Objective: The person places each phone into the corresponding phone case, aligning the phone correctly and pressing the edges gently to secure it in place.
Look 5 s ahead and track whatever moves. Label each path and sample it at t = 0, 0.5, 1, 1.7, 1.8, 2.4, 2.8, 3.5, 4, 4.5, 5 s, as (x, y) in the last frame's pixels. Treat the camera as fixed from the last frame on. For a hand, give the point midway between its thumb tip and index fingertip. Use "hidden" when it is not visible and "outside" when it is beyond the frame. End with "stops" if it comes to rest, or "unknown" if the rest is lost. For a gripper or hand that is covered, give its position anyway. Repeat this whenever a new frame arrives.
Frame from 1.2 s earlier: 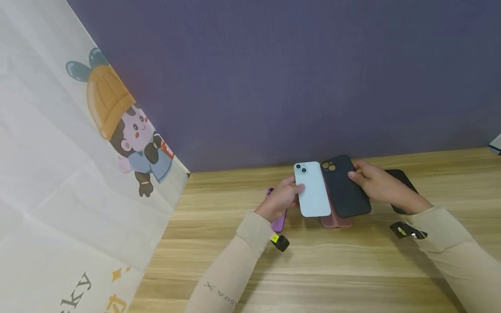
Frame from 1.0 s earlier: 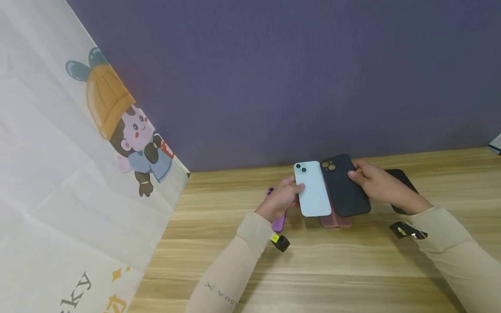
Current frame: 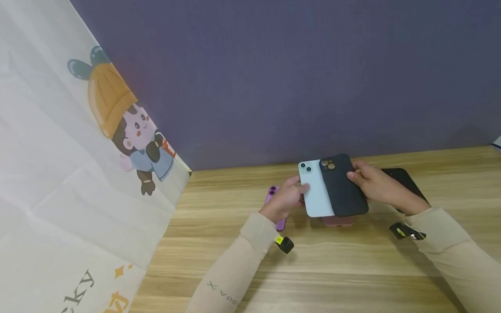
light blue phone: (316, 189) (319, 189) (319, 191) (318, 191) (318, 192) (318, 192) (318, 194) (318, 196) stops
black phone case: (343, 185) (343, 185) (341, 188) (339, 189) (339, 190) (338, 190) (337, 193) (336, 195) (334, 197) stops
left hand: (315, 183) (318, 182) (318, 185) (322, 184) (322, 184) (323, 184) (324, 186) stops
right hand: (351, 172) (351, 173) (350, 175) (347, 176) (346, 177) (345, 178) (344, 182) (343, 184) (341, 187) stops

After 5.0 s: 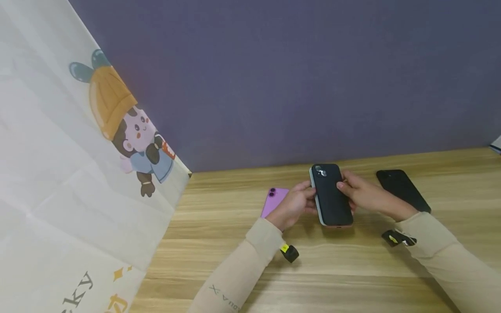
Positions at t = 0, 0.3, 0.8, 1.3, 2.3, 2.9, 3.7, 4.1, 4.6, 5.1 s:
light blue phone: (317, 197) (317, 197) (319, 197) (321, 198) (327, 191) (328, 184) (326, 183) (323, 190) (322, 193) (322, 194)
black phone case: (332, 195) (332, 195) (332, 196) (331, 197) (327, 191) (328, 184) (326, 183) (323, 190) (322, 193) (322, 194)
left hand: (324, 187) (324, 186) (331, 190) (334, 195) (330, 191) (332, 201) (329, 202) (326, 209) (325, 212) (325, 213)
right hand: (340, 184) (340, 185) (340, 186) (339, 187) (333, 187) (334, 181) (333, 183) (328, 188) (327, 189) (328, 193)

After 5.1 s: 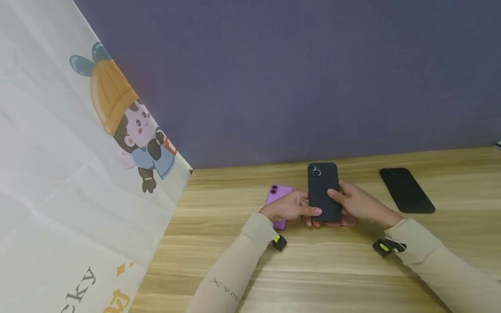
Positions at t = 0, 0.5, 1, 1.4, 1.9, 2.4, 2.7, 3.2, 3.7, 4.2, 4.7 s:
light blue phone: (325, 192) (324, 194) (325, 194) (325, 194) (331, 204) stops
black phone case: (325, 192) (324, 194) (325, 194) (325, 194) (331, 204) stops
left hand: (327, 211) (327, 212) (327, 212) (328, 213) (329, 221) stops
right hand: (331, 191) (332, 195) (332, 195) (333, 186) (339, 177) (340, 178) (341, 178) stops

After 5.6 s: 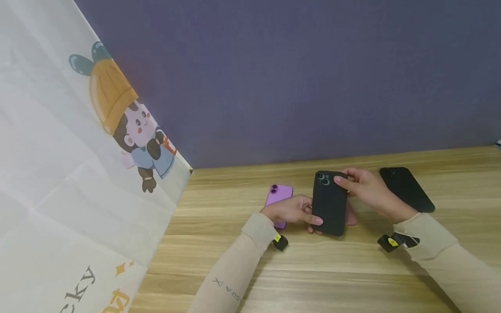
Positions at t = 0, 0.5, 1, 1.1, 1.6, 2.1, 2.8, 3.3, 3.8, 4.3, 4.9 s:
light blue phone: (330, 203) (330, 205) (330, 204) (330, 204) (330, 205) (331, 206) (330, 206) (329, 204) (323, 194) stops
black phone case: (330, 203) (330, 205) (330, 204) (330, 204) (330, 205) (331, 206) (330, 206) (329, 204) (323, 194) stops
left hand: (329, 223) (327, 203) (322, 181) (322, 180) (321, 180) (320, 181) (320, 180) (318, 178) (309, 172) stops
right hand: (339, 179) (337, 181) (336, 180) (336, 180) (335, 179) (334, 180) (334, 179) (335, 180) (333, 189) (333, 191) (334, 187)

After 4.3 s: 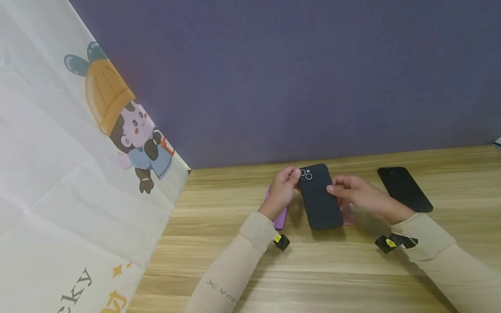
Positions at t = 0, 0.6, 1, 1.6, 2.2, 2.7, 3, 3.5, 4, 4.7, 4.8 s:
light blue phone: (320, 197) (321, 193) (326, 184) (326, 184) (325, 184) (325, 184) (325, 184) (335, 179) (355, 175) (366, 186) (365, 185)
black phone case: (320, 197) (321, 193) (326, 184) (326, 184) (325, 184) (325, 184) (325, 184) (335, 179) (355, 175) (366, 186) (366, 185)
left hand: (305, 174) (308, 173) (315, 179) stops
right hand: (331, 192) (332, 188) (336, 180) (337, 180) (336, 178) (336, 178) (336, 178) (347, 174) (367, 172) (376, 179) (377, 180)

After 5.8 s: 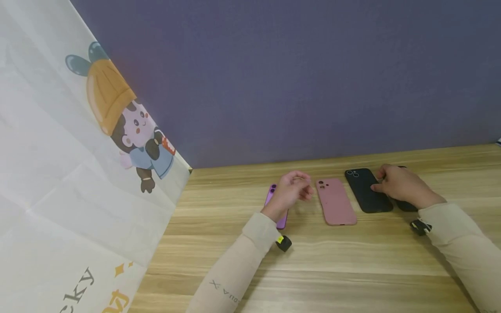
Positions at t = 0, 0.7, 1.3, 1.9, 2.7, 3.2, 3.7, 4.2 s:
left hand: (315, 181) (306, 182) (292, 199) (289, 204) (293, 205) (298, 208) (303, 209) (298, 202)
right hand: (381, 186) (356, 191) (343, 200) (342, 204) (341, 204) (340, 205) (336, 209) (333, 215)

